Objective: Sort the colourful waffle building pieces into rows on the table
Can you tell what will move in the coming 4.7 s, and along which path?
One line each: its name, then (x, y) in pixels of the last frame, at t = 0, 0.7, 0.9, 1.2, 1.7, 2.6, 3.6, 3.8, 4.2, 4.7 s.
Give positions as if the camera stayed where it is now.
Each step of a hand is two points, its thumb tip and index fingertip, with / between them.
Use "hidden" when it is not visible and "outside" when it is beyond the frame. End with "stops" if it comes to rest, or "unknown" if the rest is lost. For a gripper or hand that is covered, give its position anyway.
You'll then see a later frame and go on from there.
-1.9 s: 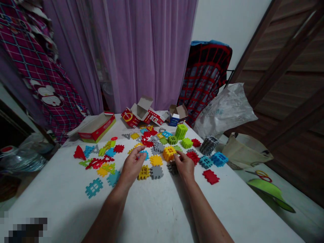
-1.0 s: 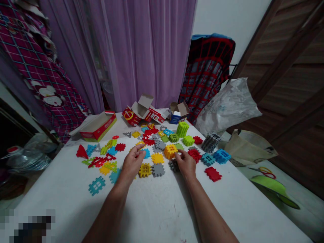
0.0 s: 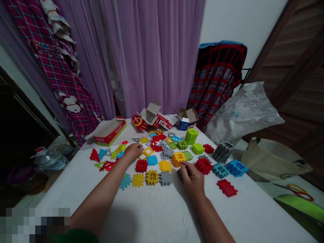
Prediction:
yellow open-frame waffle piece: (148, 152) (139, 151) (138, 150) (132, 141) (125, 143) (145, 155) (170, 163) (169, 164) (167, 164) (165, 166)
left hand: (142, 150)/(142, 149) (137, 144)/(138, 142) (136, 140)/(136, 138) (129, 139)/(129, 137) (126, 142)/(124, 141) (140, 155)/(139, 154) (158, 161)/(156, 159) (162, 163)/(161, 163) stops
right hand: (182, 166)/(180, 163) (181, 167)/(178, 165) (180, 168)/(176, 166) (180, 169)/(176, 166) (180, 169)/(177, 166) (178, 169)/(174, 167) (170, 174)/(174, 161) (170, 174)/(174, 161) (169, 175)/(172, 167) (170, 178)/(169, 168)

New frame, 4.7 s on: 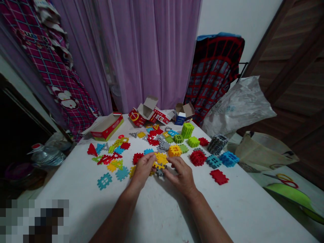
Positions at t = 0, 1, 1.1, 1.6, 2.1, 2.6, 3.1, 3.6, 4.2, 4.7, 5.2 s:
red trapezoid waffle piece: (92, 150) (92, 150) (92, 150) (92, 150) (92, 150) (92, 150) (92, 151) (119, 141) (116, 139) stops
blue square waffle piece: (122, 173) (122, 173) (122, 173) (122, 173) (122, 173) (122, 173) (122, 173) (122, 173) (122, 175) (126, 157) (129, 150)
yellow square waffle piece: (113, 166) (113, 166) (113, 166) (113, 166) (113, 166) (113, 166) (113, 166) (113, 166) (118, 165) (120, 150) (124, 142)
red square waffle piece: (126, 145) (126, 145) (126, 145) (126, 145) (126, 145) (126, 145) (126, 145) (134, 146) (139, 144) stops
blue triangular waffle piece: (100, 148) (100, 148) (100, 148) (100, 148) (100, 148) (100, 148) (100, 148) (122, 142) (124, 135) stops
left hand: (158, 155)/(158, 154) (144, 150)/(141, 144) (144, 150)/(141, 144) (143, 150)/(141, 144) (126, 143)/(128, 141) (110, 161)/(106, 155) (99, 152)/(90, 149) (121, 145)/(118, 140) (125, 179)/(119, 162) (130, 162)/(126, 150) (128, 154)/(130, 150)
right hand: (165, 168)/(164, 160) (176, 153)/(181, 153) (176, 153)/(181, 154) (175, 153)/(181, 154) (174, 160)/(175, 166) (168, 165)/(169, 169) stops

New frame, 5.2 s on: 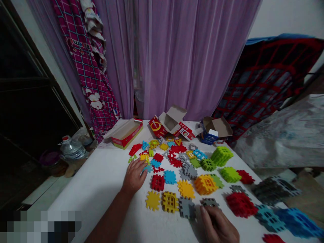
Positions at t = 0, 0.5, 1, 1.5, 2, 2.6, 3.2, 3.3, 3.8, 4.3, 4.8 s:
red square waffle piece: (158, 157) (158, 157) (153, 158) (147, 158) (149, 158) hidden hidden hidden hidden hidden hidden
left hand: (145, 171)/(148, 165) (148, 163)/(151, 159) (159, 158)/(159, 157) (144, 155)/(145, 154) (147, 159)/(145, 156) unknown
right hand: (201, 212)/(200, 214) (205, 212)/(204, 215) (213, 214)/(211, 217) (209, 213)/(207, 214) (205, 212)/(204, 215) (204, 211)/(204, 215) (208, 211)/(207, 213) stops

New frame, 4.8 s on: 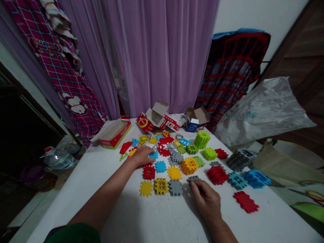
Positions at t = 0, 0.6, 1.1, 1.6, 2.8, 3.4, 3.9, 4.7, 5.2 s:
bright blue square waffle piece: (160, 167) (163, 167) (155, 153) stops
left hand: (154, 162)/(154, 154) (161, 173)/(160, 164) (155, 160)/(154, 153) (153, 159)/(154, 150) (151, 159)/(153, 150) (151, 159)/(153, 150) (151, 160)/(152, 149) (150, 160)/(151, 148) (132, 157)/(134, 154)

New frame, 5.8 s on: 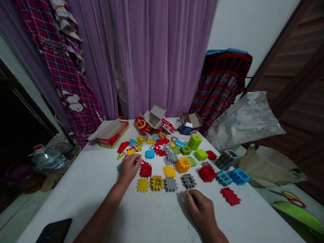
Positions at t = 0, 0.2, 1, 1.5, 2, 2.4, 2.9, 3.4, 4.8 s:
grey square waffle piece: (172, 157) (172, 157) (172, 156) (171, 177) (171, 182) (171, 183) (171, 183) (171, 183) hidden
grey square waffle piece: hidden hidden hidden (172, 157) (172, 157) (172, 157) (172, 157) (171, 156) (171, 181)
left hand: (140, 159)/(142, 157) (161, 159)/(162, 154) (171, 161)/(172, 153) (168, 184)/(166, 171) (169, 190)/(166, 177) (169, 191)/(166, 177) (168, 189)/(166, 175) (170, 161)/(170, 152) (168, 190)/(167, 178)
right hand: (186, 193)/(186, 198) (190, 189)/(190, 198) (191, 185)/(192, 196) (192, 186)/(191, 194) (192, 185)/(192, 194) (192, 185)/(193, 195) (192, 185)/(192, 195) (192, 184)/(191, 193) (193, 184)/(191, 191)

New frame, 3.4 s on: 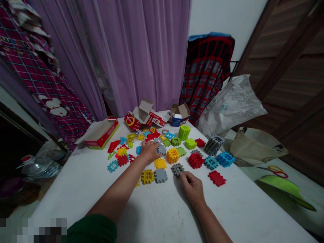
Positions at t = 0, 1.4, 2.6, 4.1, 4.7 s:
grey square waffle piece: (161, 149) (161, 173) stops
left hand: (160, 154)/(160, 146) (158, 182)/(157, 171) (160, 154)/(157, 146) (157, 154)/(154, 151) (157, 155)/(154, 151)

